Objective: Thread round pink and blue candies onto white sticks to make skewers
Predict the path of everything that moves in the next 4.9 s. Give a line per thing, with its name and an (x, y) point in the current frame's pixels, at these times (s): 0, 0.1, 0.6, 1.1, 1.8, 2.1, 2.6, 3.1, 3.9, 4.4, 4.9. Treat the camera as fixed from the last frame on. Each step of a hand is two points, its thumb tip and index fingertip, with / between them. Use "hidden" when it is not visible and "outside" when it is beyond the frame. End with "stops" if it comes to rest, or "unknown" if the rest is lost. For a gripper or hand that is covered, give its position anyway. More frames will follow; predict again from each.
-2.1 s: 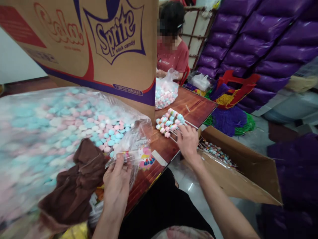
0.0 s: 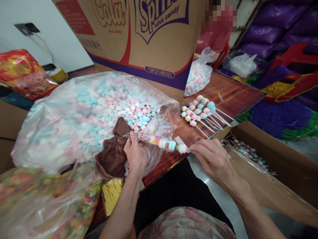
pink and blue candy skewer: (174, 145) (173, 147) (172, 145) (169, 146) (163, 145) (161, 147) (163, 144) (159, 149) (153, 148) (149, 145) (146, 143)
clear printed candy wrapper: (151, 139) (150, 141) (151, 140) (151, 141) (152, 137) (153, 138) (151, 136) (144, 139) stops
left hand: (133, 130)/(139, 132) (134, 130)/(139, 132) (136, 130)/(141, 135) (134, 132)/(140, 136) (150, 133)/(154, 133) (151, 134)/(157, 135) (151, 133)/(156, 134) (151, 129)/(151, 133) (152, 131)/(153, 134) (157, 136)/(157, 138) (158, 142)/(164, 144)
right hand: (195, 148)/(189, 151) (194, 149)/(188, 151) (192, 149)/(188, 151) (187, 151)/(183, 155) (178, 153)/(174, 158) (171, 158)/(173, 165) (175, 153)/(174, 160) (174, 158)/(169, 161) (164, 160)/(165, 169) (163, 159)/(163, 168) (157, 160)/(160, 170)

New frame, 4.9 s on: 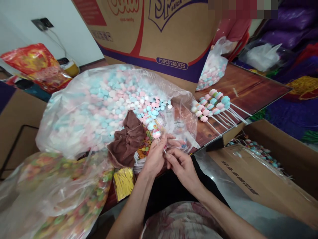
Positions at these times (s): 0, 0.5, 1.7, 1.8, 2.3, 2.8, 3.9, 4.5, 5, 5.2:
pink and blue candy skewer: (157, 134) (141, 147) (119, 154) (118, 153) (138, 138) (145, 135) (154, 136) (151, 137) (152, 135) (154, 133)
clear printed candy wrapper: (155, 131) (137, 143) (118, 149) (117, 149) (139, 133) (146, 130) (154, 131) (151, 133) (152, 131) (153, 129)
gold twist tie: hidden hidden hidden hidden (136, 150) (142, 145) (152, 148) (154, 148) (154, 145) (155, 143)
left hand: (168, 134)/(173, 136) (151, 150)/(164, 143) (120, 163)/(121, 169) (120, 161)/(121, 168) (136, 149)/(134, 152) (143, 146)/(144, 149) (153, 145)/(152, 150) (154, 145)/(152, 148) (156, 144)/(153, 146) (156, 141)/(157, 143)
right hand: (166, 152)/(169, 161) (155, 159)/(159, 167) (144, 152)/(141, 151) (144, 152)/(141, 150) (141, 152)/(141, 158) (148, 149)/(149, 152) (156, 146)/(160, 149) (156, 143)/(160, 149) (160, 147)/(155, 148) (159, 146)/(157, 150)

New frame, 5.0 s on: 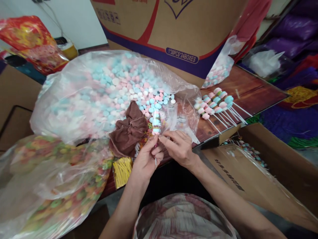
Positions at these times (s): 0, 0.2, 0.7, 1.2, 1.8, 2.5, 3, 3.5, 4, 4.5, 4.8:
pink and blue candy skewer: (156, 126) (158, 125) (167, 132) (205, 136) hidden hidden hidden hidden hidden hidden hidden
clear printed candy wrapper: (156, 122) (158, 121) (169, 126) (205, 133) hidden hidden hidden hidden hidden hidden hidden
gold twist tie: (158, 137) (159, 134) (163, 139) (207, 150) hidden hidden hidden hidden hidden hidden hidden
clear printed candy wrapper: hidden hidden hidden hidden hidden (176, 133) (187, 124) (186, 128) (174, 129) (168, 128) (170, 127)
left hand: (159, 136)/(156, 137) (159, 133)/(160, 134) (163, 134)/(168, 140) (204, 148)/(202, 151) (159, 139)/(162, 138) (152, 131)/(153, 121) (180, 117)/(182, 122) (185, 133)/(182, 126) (169, 124)/(168, 123) (163, 124)/(159, 127) (162, 121)/(158, 122)
right hand: (164, 139)/(158, 139) (162, 137)/(160, 141) (175, 136)/(171, 143) (209, 156)/(206, 157) (207, 144)/(204, 143) (183, 130)/(181, 134) (204, 130)/(196, 126) (185, 136)/(180, 137) (181, 131)/(181, 133) (183, 126)/(187, 139) (185, 125)/(187, 137)

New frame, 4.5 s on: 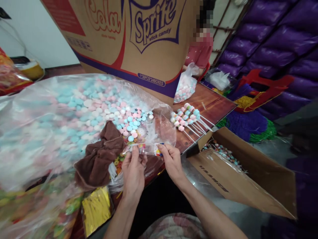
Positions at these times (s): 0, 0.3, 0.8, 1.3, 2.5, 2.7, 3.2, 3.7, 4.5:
pink and blue candy skewer: hidden hidden (193, 111) (169, 128) (158, 142) (157, 145) (156, 145) (156, 143) (150, 145)
clear printed candy wrapper: (146, 149) (147, 147) (146, 138) (134, 135) (135, 139) (136, 142) (138, 142) (139, 140) (140, 136)
left hand: (139, 146)/(137, 149) (138, 143)/(136, 143) (139, 135)/(137, 135) (125, 133)/(126, 136) (122, 134)/(125, 139) (123, 134)/(126, 136) (124, 135)/(126, 137) (125, 135)/(128, 137) (141, 134)/(145, 135)
right hand: (159, 144)/(164, 157) (161, 143)/(165, 155) (201, 115)/(200, 116) (185, 135)/(181, 136) (178, 147)/(175, 148) (177, 147)/(174, 149) (175, 146)/(172, 150) (175, 146)/(172, 150) (164, 157)/(161, 160)

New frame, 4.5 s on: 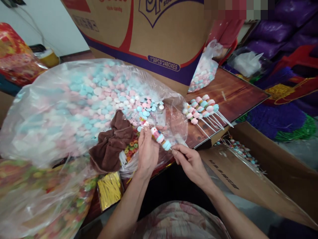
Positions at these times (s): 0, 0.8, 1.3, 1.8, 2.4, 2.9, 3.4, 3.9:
pink and blue candy skewer: (159, 137) (158, 141) (156, 143) (154, 144) (153, 145) (149, 141) (148, 139) (145, 146)
clear printed candy wrapper: (149, 127) (149, 134) (145, 132) (142, 132) (144, 135) (145, 136) (146, 136) (142, 141)
left hand: (150, 125)/(154, 126) (160, 130)/(161, 134) (147, 119)/(151, 125) (148, 122)/(150, 130) (147, 126)/(152, 133) (158, 133)/(157, 135) (160, 139)/(167, 142) (157, 148)/(170, 147)
right hand: (174, 150)/(170, 154) (171, 153)/(165, 152) (170, 155)/(165, 156) (167, 157)/(164, 161) (168, 158)/(162, 159) (165, 158)/(165, 168) (159, 161)/(163, 174) (156, 161)/(158, 163)

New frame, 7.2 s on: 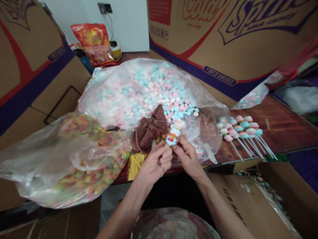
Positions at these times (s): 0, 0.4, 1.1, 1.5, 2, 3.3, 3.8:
pink and blue candy skewer: (173, 136) (175, 138) (172, 135) (178, 136) (190, 144) hidden hidden
clear printed candy wrapper: (174, 132) (177, 134) (173, 131) (179, 131) (192, 138) hidden hidden
gold twist tie: (166, 143) (169, 144) (169, 145) (181, 150) (186, 149) hidden hidden
left hand: (170, 146)/(165, 148) (171, 144)/(170, 145) (171, 146)/(167, 146) (179, 147)/(173, 147) (182, 142)/(189, 154) (159, 143)/(160, 149) (180, 162)/(183, 164)
right hand: (174, 143)/(174, 145) (177, 147)/(175, 146) (178, 150)/(170, 147) (182, 150)/(176, 148) (194, 147)/(192, 151) (181, 164)/(183, 174) (178, 148)/(177, 150)

